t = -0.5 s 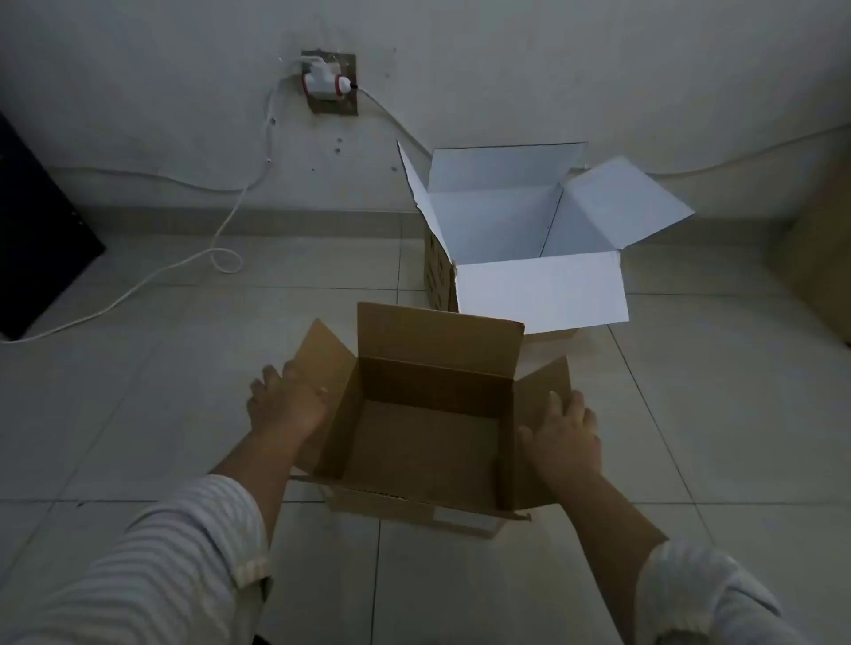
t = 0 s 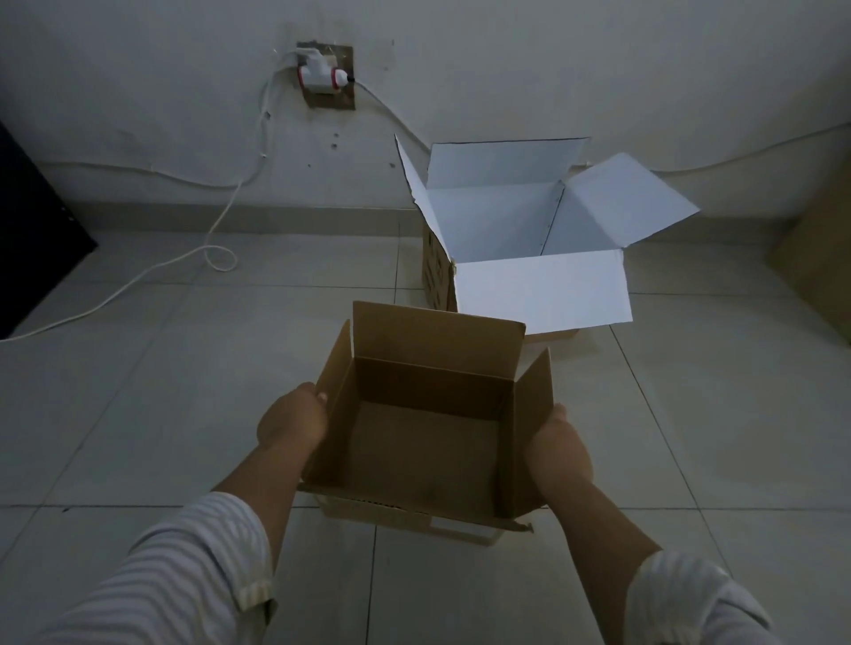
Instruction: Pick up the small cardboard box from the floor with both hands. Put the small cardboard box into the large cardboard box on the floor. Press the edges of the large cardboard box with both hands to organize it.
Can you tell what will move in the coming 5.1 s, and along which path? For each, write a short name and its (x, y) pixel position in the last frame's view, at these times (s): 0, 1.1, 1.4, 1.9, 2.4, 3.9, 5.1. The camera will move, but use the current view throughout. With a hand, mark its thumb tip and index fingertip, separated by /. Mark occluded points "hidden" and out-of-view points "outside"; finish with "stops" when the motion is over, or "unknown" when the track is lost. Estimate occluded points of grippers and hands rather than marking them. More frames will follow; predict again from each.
small brown cardboard box: (425, 423) outside outside outside (585, 45) (528, 217) (523, 212)
large white-lined cardboard box: (521, 243) (521, 243) (521, 243) (521, 243) (521, 243) (521, 243) (530, 222)
left hand: (316, 389)/(309, 395) outside/(276, 23) outside outside (465, 55)/(452, 85) (463, 237)/(456, 246) (532, 240)/(511, 268)
right hand: (543, 437)/(550, 416) outside outside outside (666, 63)/(662, 66) (583, 232)/(580, 221) (554, 238)/(549, 257)

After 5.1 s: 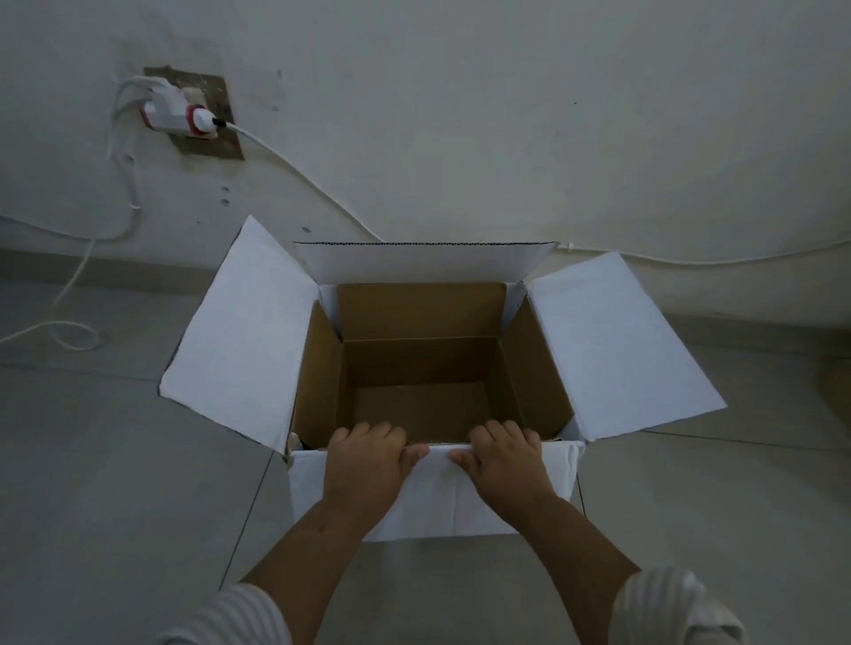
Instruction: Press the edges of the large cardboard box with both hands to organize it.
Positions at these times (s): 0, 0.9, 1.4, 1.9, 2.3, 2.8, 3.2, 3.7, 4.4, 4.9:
small brown cardboard box: (425, 368) (510, 382) (632, 390) (664, 385) (745, 378) (798, 355) (814, 352) (805, 352) outside outside
large white-lined cardboard box: (432, 388) (518, 405) (635, 413) (669, 408) (733, 395) (783, 372) (810, 370) (789, 370) (839, 372) outside
left hand: (424, 432)/(398, 459) (512, 446)/(468, 453) (637, 453)/(593, 464) (666, 451)/(629, 450) (750, 441)/(711, 435) (807, 414)/(768, 410) (805, 421)/(772, 416) (807, 421)/(781, 416) outside/(842, 411) outside
right hand: (454, 446)/(466, 441) (534, 454)/(546, 443) (662, 467)/(666, 456) (698, 459)/(699, 449) (782, 446)/(784, 442) (832, 419)/(832, 417) (850, 420)/(845, 419) (844, 419)/(843, 418) outside outside

